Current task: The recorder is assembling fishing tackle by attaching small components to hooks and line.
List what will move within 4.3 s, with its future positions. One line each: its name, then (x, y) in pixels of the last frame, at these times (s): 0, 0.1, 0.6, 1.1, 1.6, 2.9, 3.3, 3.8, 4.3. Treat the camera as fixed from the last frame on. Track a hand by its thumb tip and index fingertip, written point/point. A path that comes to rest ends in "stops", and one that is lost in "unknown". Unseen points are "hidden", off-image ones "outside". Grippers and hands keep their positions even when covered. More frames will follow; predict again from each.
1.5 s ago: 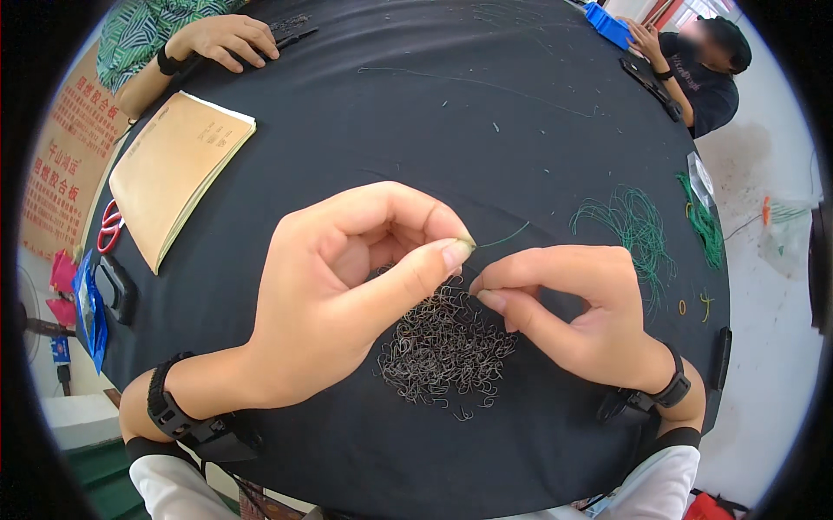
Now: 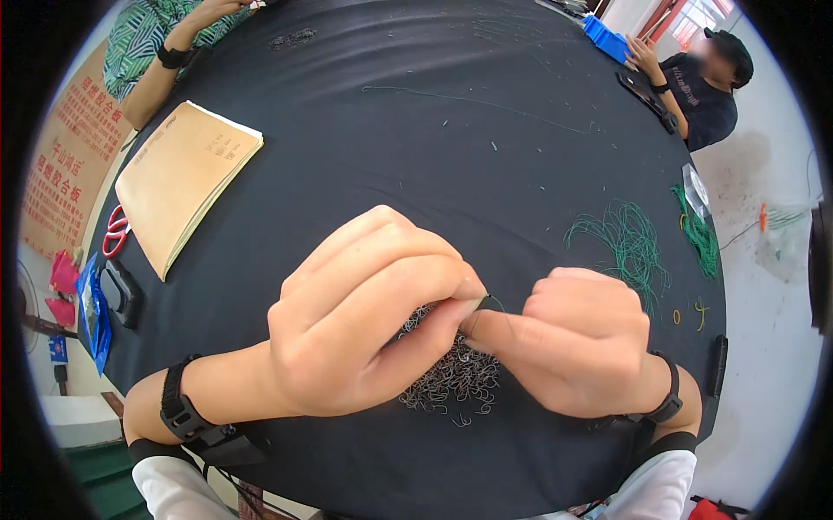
green fishing line: (496, 302) (517, 311) (519, 337) (500, 329) (504, 330) (508, 323) (519, 325) (512, 316) (494, 317)
left hand: (444, 292)/(464, 284) (449, 293)/(471, 286) (457, 315)/(471, 315) (459, 313)/(473, 309) (461, 314)/(471, 314) (460, 310)/(471, 304) (475, 339)/(484, 319) (476, 330)/(483, 315) (461, 308)/(475, 303)
right hand: (503, 352)/(490, 328) (519, 352)/(499, 330) (511, 310)/(505, 295) (540, 355)/(523, 329) (499, 326)/(492, 315) (529, 364)/(510, 339) (538, 305)/(538, 284) (517, 293)/(519, 272) (485, 344)/(472, 330)

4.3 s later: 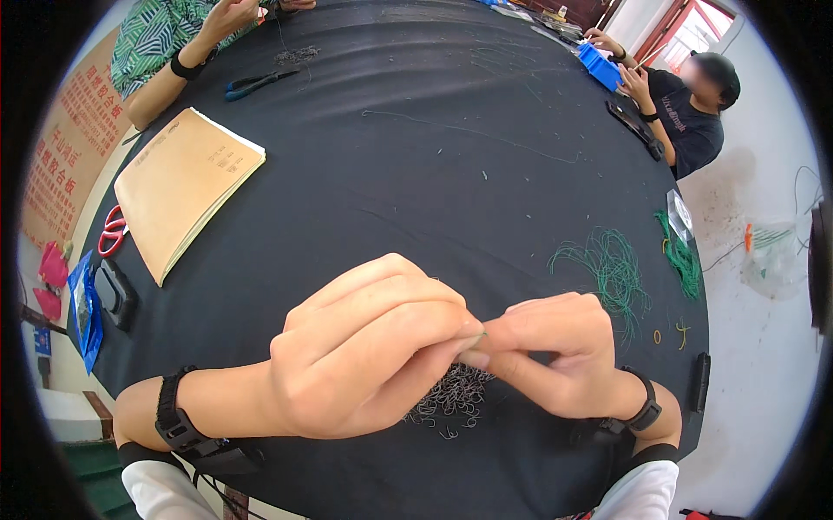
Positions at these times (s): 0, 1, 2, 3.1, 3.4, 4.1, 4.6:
green fishing line: (482, 334) (491, 358) (500, 382) (485, 338) (479, 336) (493, 289) (464, 283)
small metal fishhook: hidden hidden hidden (471, 317) (468, 316) (482, 280) (466, 305)
left hand: (453, 326)/(466, 321) (466, 349)/(475, 341) (464, 360)/(475, 357) (440, 315)/(446, 305) (437, 310)/(444, 301) (448, 322)/(458, 300) (447, 317)/(452, 295)
right hand: (473, 359)/(461, 346) (481, 345)/(472, 333) (501, 337)/(499, 319) (494, 276)/(478, 268) (478, 320)/(462, 311) (512, 285)/(492, 289) (481, 309)/(462, 309)

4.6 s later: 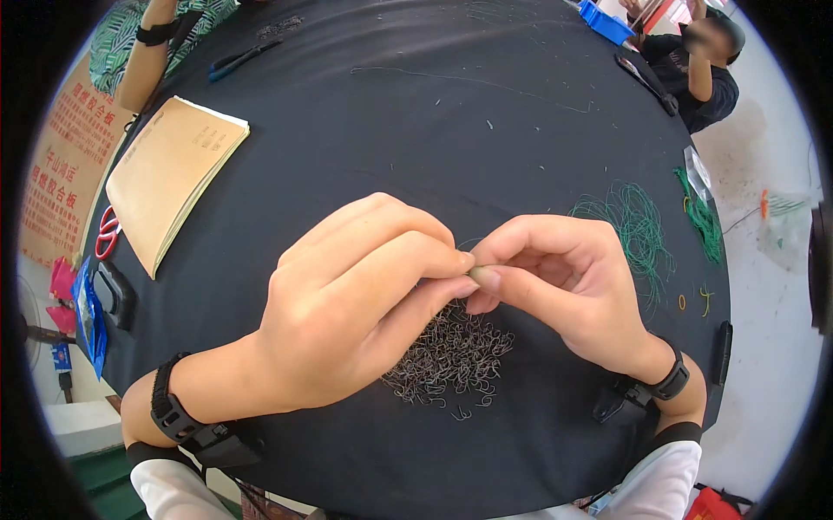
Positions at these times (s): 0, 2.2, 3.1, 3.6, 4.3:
green fishing line: (469, 243) (506, 223) (470, 255) (471, 264) (465, 264)
left hand: (452, 284)/(454, 259) (456, 231)/(452, 230) (441, 254)/(450, 245) (446, 256)/(458, 247) (443, 252)/(448, 243)

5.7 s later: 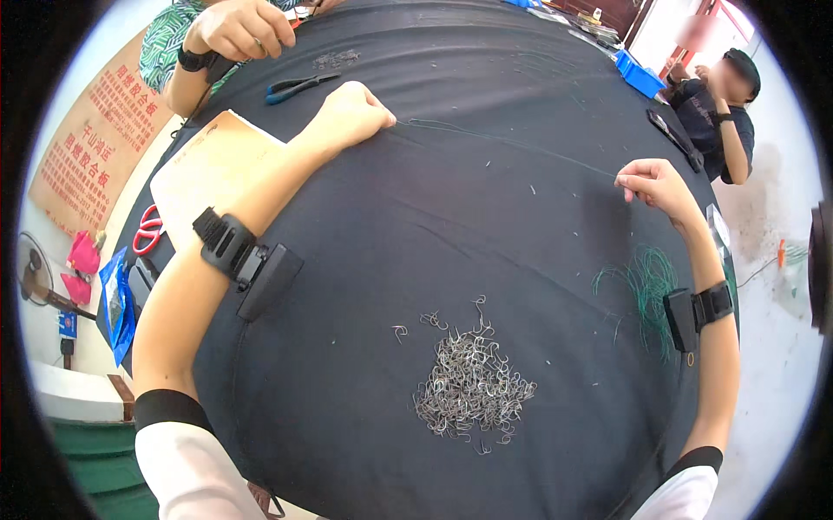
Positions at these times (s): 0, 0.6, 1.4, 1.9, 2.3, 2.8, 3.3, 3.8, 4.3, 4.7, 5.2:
green fishing line: (508, 140) (519, 142) (541, 163) (541, 163) (541, 163) (541, 163) (541, 163) (541, 163) (541, 163) hidden hidden
green fishing line: hidden hidden hidden (608, 293) (609, 290) (530, 342) (547, 335) (467, 166) (550, 291) (515, 286) (511, 292)
left hand: (389, 121)/(380, 121) (360, 115)/(343, 114) (348, 199)/(323, 185) (372, 283)/(364, 241) (405, 301)/(405, 258) (504, 362)/(525, 329) (499, 332)/(504, 329) (348, 121)/(426, 135) (527, 280)/(522, 274) (491, 280)/(492, 277) (471, 291)/(472, 287)
right hand: (623, 179)/(620, 185) (638, 180)/(634, 179) (645, 267)/(645, 259) (615, 296)/(618, 288) (615, 294)/(619, 286) (541, 349)/(545, 339) (594, 303)/(592, 277) (660, 258)/(656, 248) (571, 333)/(532, 318) (550, 289)/(528, 299) (557, 267)/(560, 250)

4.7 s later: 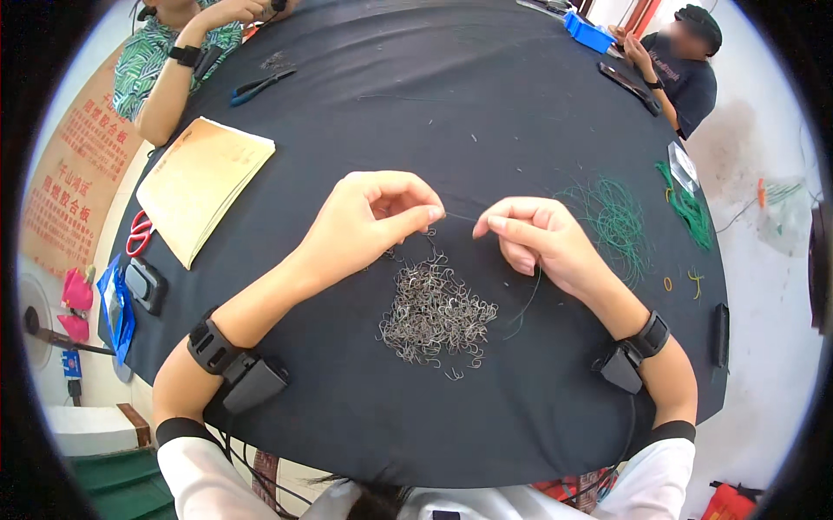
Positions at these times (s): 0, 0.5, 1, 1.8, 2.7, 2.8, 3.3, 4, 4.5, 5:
green fishing line: (462, 217) (462, 225) (452, 253) (461, 255) stops
left hand: (437, 213)/(440, 213) (424, 229)/(425, 226) (433, 248)/(435, 241) (421, 255)/(415, 246) (429, 277)/(428, 263) (427, 273)/(427, 261) (424, 276)/(426, 264) (430, 278)/(437, 267) (438, 274)/(442, 264) (438, 266)/(449, 252)
right hand: (494, 215)/(478, 229) (503, 199)/(505, 184) (467, 269)/(463, 267) (476, 258)/(469, 261) unknown

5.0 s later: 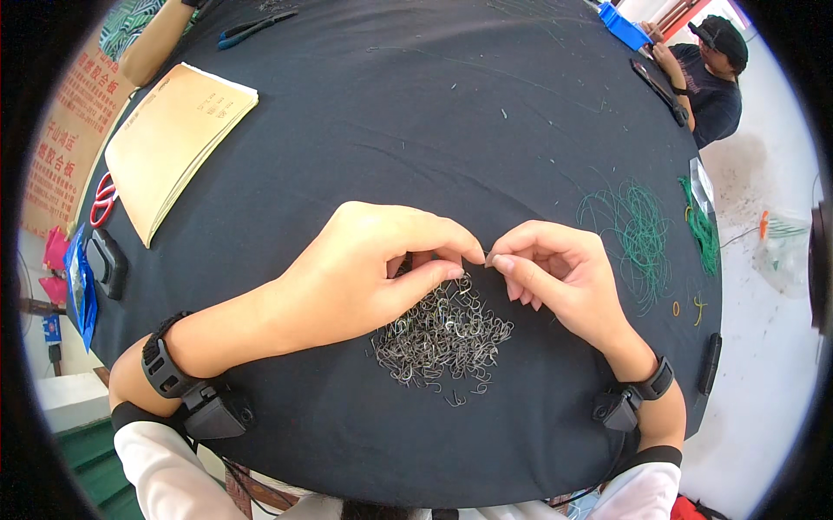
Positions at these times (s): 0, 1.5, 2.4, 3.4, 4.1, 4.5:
green fishing line: (485, 253) (480, 284) (491, 282) (489, 280) (493, 293) (495, 294)
small metal fishhook: (465, 276) (476, 287) (488, 280) (487, 280) (491, 293) (493, 295)
left hand: (453, 271)/(468, 254) (465, 283)/(479, 248) (483, 277)/(483, 309) (466, 287)/(476, 271) (466, 297)/(478, 283) (470, 301)/(480, 283)
right hand: (502, 264)/(495, 265) (488, 292)/(485, 288) (501, 292)/(493, 280) (503, 292)/(495, 281) (502, 300)/(489, 294) (506, 297)/(491, 295)

